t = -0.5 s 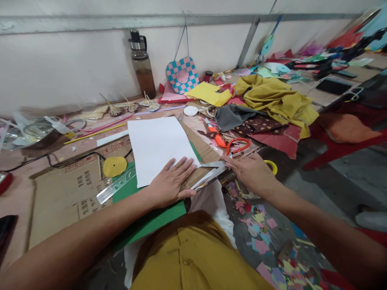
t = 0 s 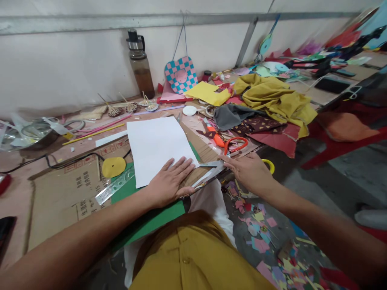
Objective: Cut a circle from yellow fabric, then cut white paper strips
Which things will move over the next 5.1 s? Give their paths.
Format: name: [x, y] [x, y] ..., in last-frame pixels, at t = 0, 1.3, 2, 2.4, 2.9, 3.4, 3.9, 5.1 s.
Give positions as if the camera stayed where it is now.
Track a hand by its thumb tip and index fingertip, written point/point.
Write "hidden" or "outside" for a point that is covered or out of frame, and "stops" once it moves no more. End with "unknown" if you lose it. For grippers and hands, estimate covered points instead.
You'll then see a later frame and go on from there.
white paper sheet: [159, 149] [177, 152] [119, 157] [93, 167] [96, 169] [94, 165] [81, 176] [81, 176]
scissors with red and yellow handles: [224, 164] [235, 174] [198, 154] [170, 155] [177, 158] [176, 161] [174, 163] [174, 164]
left hand: [194, 189]/[195, 166] [200, 183]/[203, 179] [157, 170]/[165, 162] [133, 174]/[141, 166] [138, 181]/[145, 172] [151, 194]/[146, 176] [148, 200]/[143, 182] [147, 206]/[146, 184]
right hand: [226, 164]/[219, 156] [235, 176]/[230, 167] [195, 157]/[190, 146] [169, 156]/[166, 149] [174, 160]/[171, 153] [175, 163]/[170, 157] [174, 164]/[168, 159] [184, 163]/[168, 163]

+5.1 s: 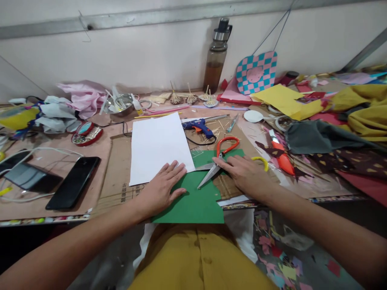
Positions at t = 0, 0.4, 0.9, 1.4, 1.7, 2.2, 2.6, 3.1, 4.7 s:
scissors with red and yellow handles: [220, 164] [222, 167] [221, 165] [219, 164] [218, 164] [219, 167] [219, 167] [232, 162] [255, 131]
orange and black utility knife: [281, 155] [281, 155] [281, 155] [281, 155] [281, 155] [281, 155] [281, 155] [281, 155] [260, 160]
right hand: [232, 168]/[213, 160] [234, 170]/[216, 161] [234, 169]/[217, 161] [232, 166]/[214, 159] [230, 166]/[213, 160] [233, 171]/[214, 162] [231, 171]/[214, 162] [243, 167]/[226, 157] [262, 158]/[257, 160]

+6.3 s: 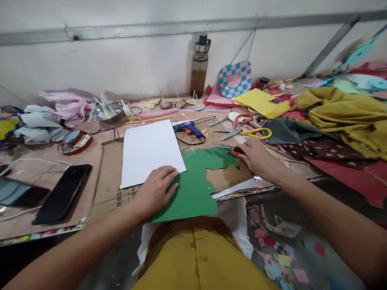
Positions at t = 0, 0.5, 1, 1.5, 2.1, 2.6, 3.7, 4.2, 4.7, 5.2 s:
orange and black utility knife: [237, 151] [204, 162] [200, 166] [202, 164] [201, 165] [203, 164] [204, 164] [208, 167] [214, 165] [214, 165]
left hand: [177, 184]/[180, 174] [177, 185]/[179, 175] [178, 186]/[181, 177] [178, 186]/[182, 174] [182, 187]/[184, 174] [182, 187]/[184, 174] [177, 179]/[180, 175] [177, 176]/[179, 175] [167, 180]/[171, 176] [168, 176]/[166, 179]
right hand: [236, 153]/[232, 150] [214, 163]/[200, 160] [209, 167]/[196, 166] [211, 167]/[199, 166] [210, 166]/[195, 166] [212, 167]/[196, 167] [211, 171]/[197, 169] [212, 169]/[199, 167] [247, 137]/[239, 124] [243, 135]/[232, 127]

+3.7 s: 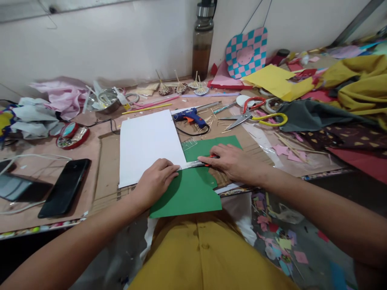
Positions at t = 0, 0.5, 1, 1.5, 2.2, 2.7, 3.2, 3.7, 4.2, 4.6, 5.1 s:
white paper sheet: [151, 147] [151, 147] [151, 147] [143, 143] [153, 131] [149, 138] [146, 125] [123, 89] [171, 112] [157, 107] [136, 91]
scissors with red and yellow handles: [246, 117] [246, 117] [246, 117] [246, 118] [233, 122] [195, 102] [219, 84] [246, 120] [248, 119] [249, 118] [252, 117]
orange and black utility knife: [204, 162] [207, 162] [214, 150] stops
roll of white tape: [273, 105] [273, 105] hidden hidden hidden [232, 175] [232, 153] [284, 150] stops
pink fabric strip: hidden hidden hidden hidden hidden [256, 193] [248, 175] [255, 165] stops
left hand: [177, 173]/[180, 168] [176, 171]/[180, 169] [167, 174]/[171, 170] [167, 172]/[165, 174] [164, 145]/[163, 147] [170, 132]/[172, 131] [130, 123]/[132, 124] [68, 62]/[77, 68] [170, 90]/[169, 103] [145, 80]/[139, 90] [75, 54]/[84, 66]
right hand: [213, 164]/[198, 162] [215, 162]/[200, 159] [256, 124]/[247, 109] [251, 123]/[239, 114] [245, 137]/[228, 113] [183, 127]/[182, 108] [204, 103]/[205, 86] [246, 123]/[246, 115] [177, 95]/[169, 97] [168, 68]/[172, 87] [259, 26]/[253, 39]

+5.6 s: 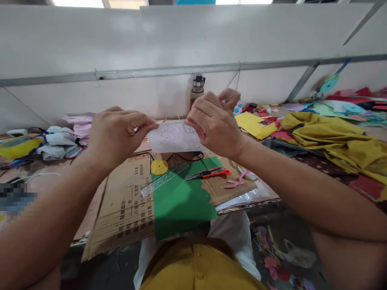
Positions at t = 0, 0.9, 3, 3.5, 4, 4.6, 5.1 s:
white paper sheet: [174, 137] [176, 121] hidden [135, 151] stops
scissors with red and yellow handles: [234, 148] [234, 148] [283, 115] [286, 111] [312, 105] [327, 97] [317, 96]
roll of white tape: [249, 168] [249, 168] [249, 168] [249, 168] [255, 158] [251, 158] [250, 153]
left hand: [156, 122]/[156, 127] [151, 96]/[147, 101] unknown
right hand: [185, 117]/[186, 126] [234, 123]/[232, 127] [280, 114]/[272, 120] [279, 114]/[274, 113] [297, 106]/[291, 106] [315, 94]/[307, 99] [304, 94]/[295, 98]

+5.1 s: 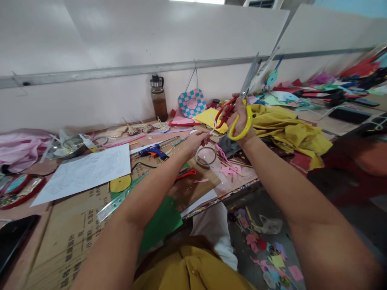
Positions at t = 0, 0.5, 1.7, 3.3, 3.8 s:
scissors with red and yellow handles: [242, 99] hidden [215, 151] [225, 158] [225, 158]
roll of white tape: [206, 156] [199, 162] [190, 160] [189, 139] [193, 136]
left hand: [210, 136]/[210, 138] [200, 138]/[200, 139] [178, 140]/[178, 141] unknown

